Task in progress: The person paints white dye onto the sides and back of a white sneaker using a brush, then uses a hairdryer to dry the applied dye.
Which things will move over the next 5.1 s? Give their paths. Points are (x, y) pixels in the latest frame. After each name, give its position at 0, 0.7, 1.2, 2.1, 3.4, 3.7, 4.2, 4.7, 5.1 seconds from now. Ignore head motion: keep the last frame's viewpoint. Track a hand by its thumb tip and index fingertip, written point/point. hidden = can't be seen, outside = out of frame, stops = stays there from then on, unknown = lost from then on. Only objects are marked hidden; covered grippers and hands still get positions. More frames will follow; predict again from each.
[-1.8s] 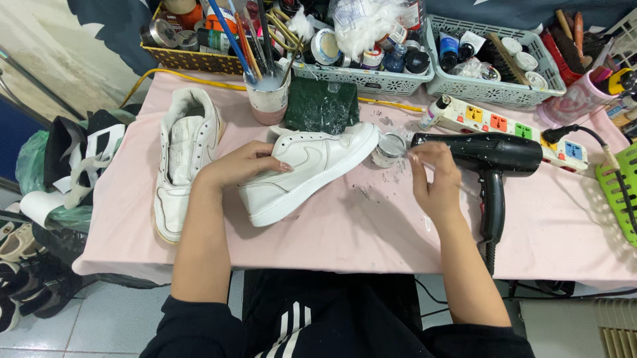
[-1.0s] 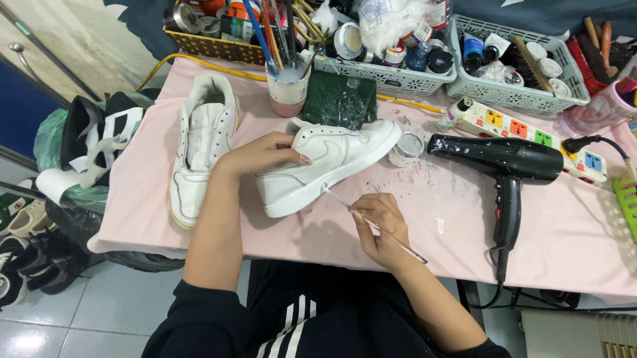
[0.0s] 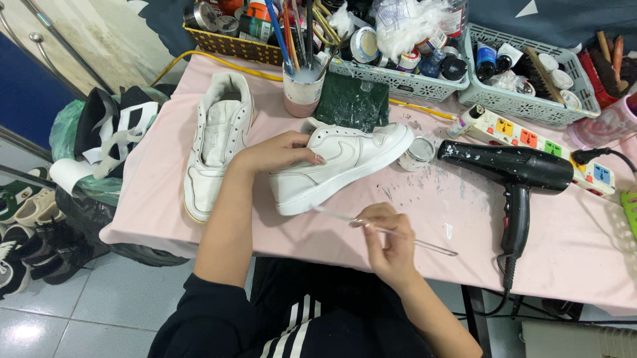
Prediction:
white sneaker: (340, 165) (331, 141) (333, 122) (338, 164) (343, 169) (343, 169) (347, 157) (353, 160) (352, 159)
thin paintbrush: (384, 231) (418, 199) (444, 175) stops
black hair dryer: (518, 171) (518, 171) (518, 171) (544, 165) (577, 137) (577, 135) (562, 153) (577, 160) (567, 179)
left hand: (319, 162)/(325, 160) (312, 135)/(311, 137) (305, 123)/(310, 122) (322, 158)/(317, 161) (320, 162)/(312, 166) (320, 159)/(316, 163) (330, 153)/(335, 154) (333, 160)/(338, 164) (331, 163)/(336, 166)
right hand: (364, 219)/(371, 217) (408, 201)/(409, 179) (404, 185)/(398, 171) (520, 213)/(545, 187) (545, 192)/(577, 164) (545, 189)/(575, 163) (532, 200)/(561, 183) (542, 198)/(568, 190) (524, 209)/(550, 196)

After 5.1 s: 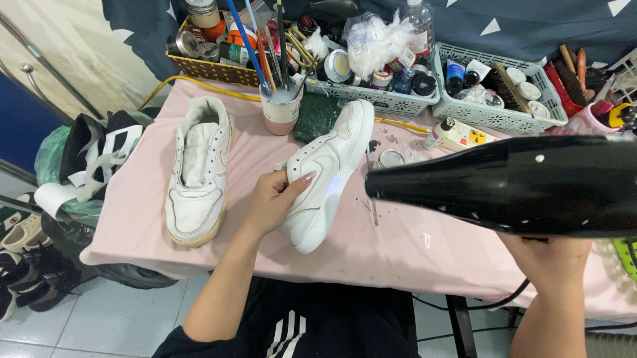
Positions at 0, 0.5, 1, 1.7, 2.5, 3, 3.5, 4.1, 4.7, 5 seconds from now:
black hair dryer: (527, 187) (525, 222) (535, 220) (529, 221) (545, 213) (555, 212) (570, 155) (567, 157) (539, 203) (517, 226)
left hand: (308, 179)/(314, 182) (307, 185)/(314, 183) (306, 185)/(313, 185) (311, 180)/(319, 177) (310, 188)/(316, 188) (306, 194)/(313, 192) (304, 197)/(310, 193) (309, 196)/(315, 194) (314, 183)/(322, 179) (313, 182)/(321, 178)
right hand: (492, 217)/(514, 204) (501, 242)/(526, 222) (517, 237)/(551, 214) (498, 245)/(523, 224) (522, 234)/(557, 220) (525, 221)/(583, 203) (544, 188)/(568, 178) (529, 184)/(572, 167) (516, 226)/(547, 210) (511, 257)/(527, 238)

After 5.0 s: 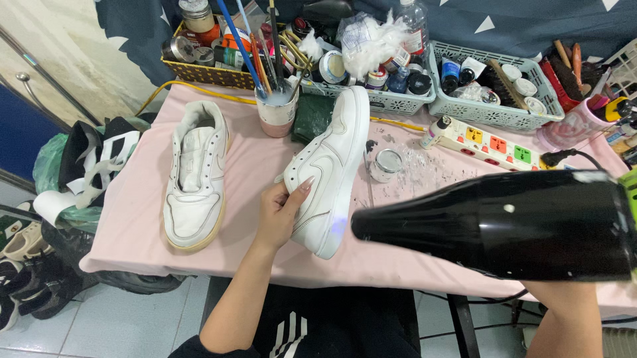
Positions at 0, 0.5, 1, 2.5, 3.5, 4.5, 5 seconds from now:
black hair dryer: (513, 225) (553, 188) (528, 216) (492, 189) (477, 181) (480, 121) (476, 188)
right hand: (507, 256)/(523, 237) (523, 205)/(581, 183) (508, 241)/(531, 224) (487, 223)/(504, 193) (483, 220)/(497, 200) (489, 176)/(510, 153) (481, 225)/(495, 196)

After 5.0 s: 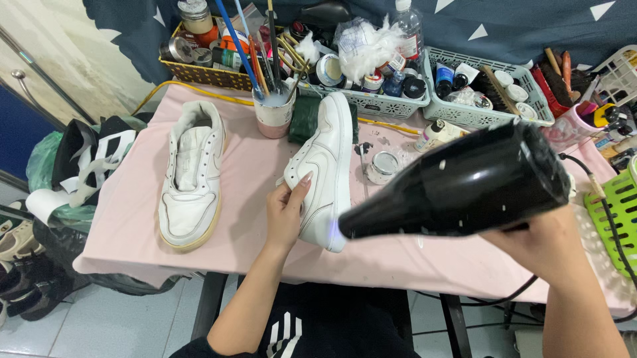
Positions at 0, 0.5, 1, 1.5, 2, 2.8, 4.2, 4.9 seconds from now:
white sneaker: (322, 172) (329, 181) (321, 172) (318, 168) (321, 174) (319, 176) (334, 174) (306, 174)
black hair dryer: (470, 187) (480, 67) (468, 196) (502, 180) (493, 190) stops
left hand: (306, 180)/(315, 177) (311, 189)/(320, 184) (305, 182)/(315, 181) (299, 187)/(308, 183) (296, 192)/(304, 189) (287, 188)/(298, 179) (337, 241)/(315, 192) (313, 217)/(271, 173)
right hand: (474, 224)/(488, 196) (478, 124)/(507, 97) (470, 230)/(484, 203) (488, 218)/(499, 216) (479, 213)/(505, 200) (324, 265)/(352, 200) (348, 213)/(343, 198) (363, 200)/(364, 188)

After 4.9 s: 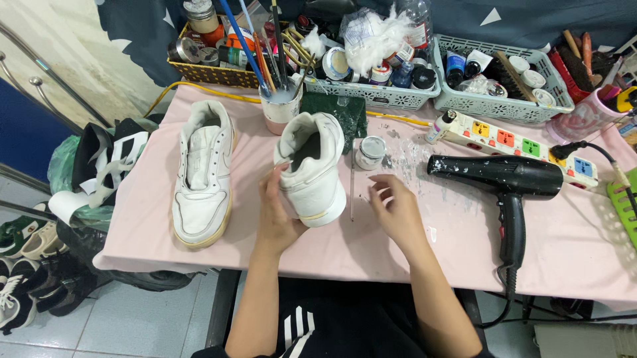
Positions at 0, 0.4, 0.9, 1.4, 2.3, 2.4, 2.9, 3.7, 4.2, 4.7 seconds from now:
white sneaker: (314, 169) (319, 175) (319, 176) (329, 165) (337, 170) stops
thin paintbrush: (352, 181) (351, 179) (350, 177) (437, 148) (474, 165) (485, 190) (467, 229) (437, 244) (415, 250) (420, 248)
left hand: (323, 212)/(278, 169) (327, 217)/(293, 183) (326, 216)/(294, 184) (340, 211)/(306, 162) (347, 208)/(320, 171) (349, 209)/(317, 171) (349, 209)/(315, 173) (351, 210)/(316, 174) stops
right hand: (373, 193)/(374, 181) (348, 198)/(364, 184) (347, 207)/(356, 178) (443, 151)/(431, 149) (479, 163)/(474, 169) (487, 188)/(476, 196) (448, 222)/(448, 226) (405, 228)/(414, 231) (390, 234)/(399, 237) (397, 230)/(406, 233)

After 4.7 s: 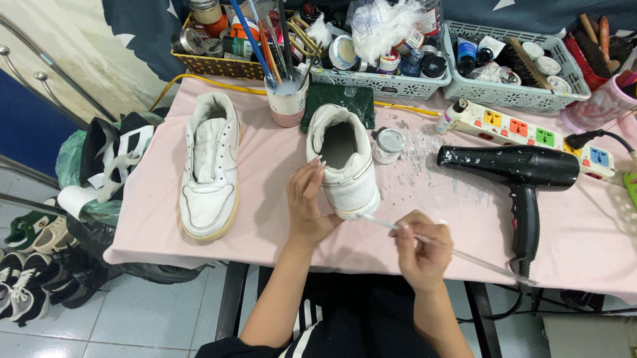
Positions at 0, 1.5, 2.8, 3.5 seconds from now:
white sneaker: (342, 162) (345, 163) (347, 162) (327, 175)
thin paintbrush: (446, 249) (402, 284) (413, 267) (451, 223)
left hand: (360, 208)/(321, 172) (359, 207)/(321, 171) (357, 201)/(329, 168) (324, 223)/(303, 190)
right hand: (405, 224)/(414, 228) (376, 247)/(380, 253) (396, 239)/(397, 247) (434, 210)/(440, 205)

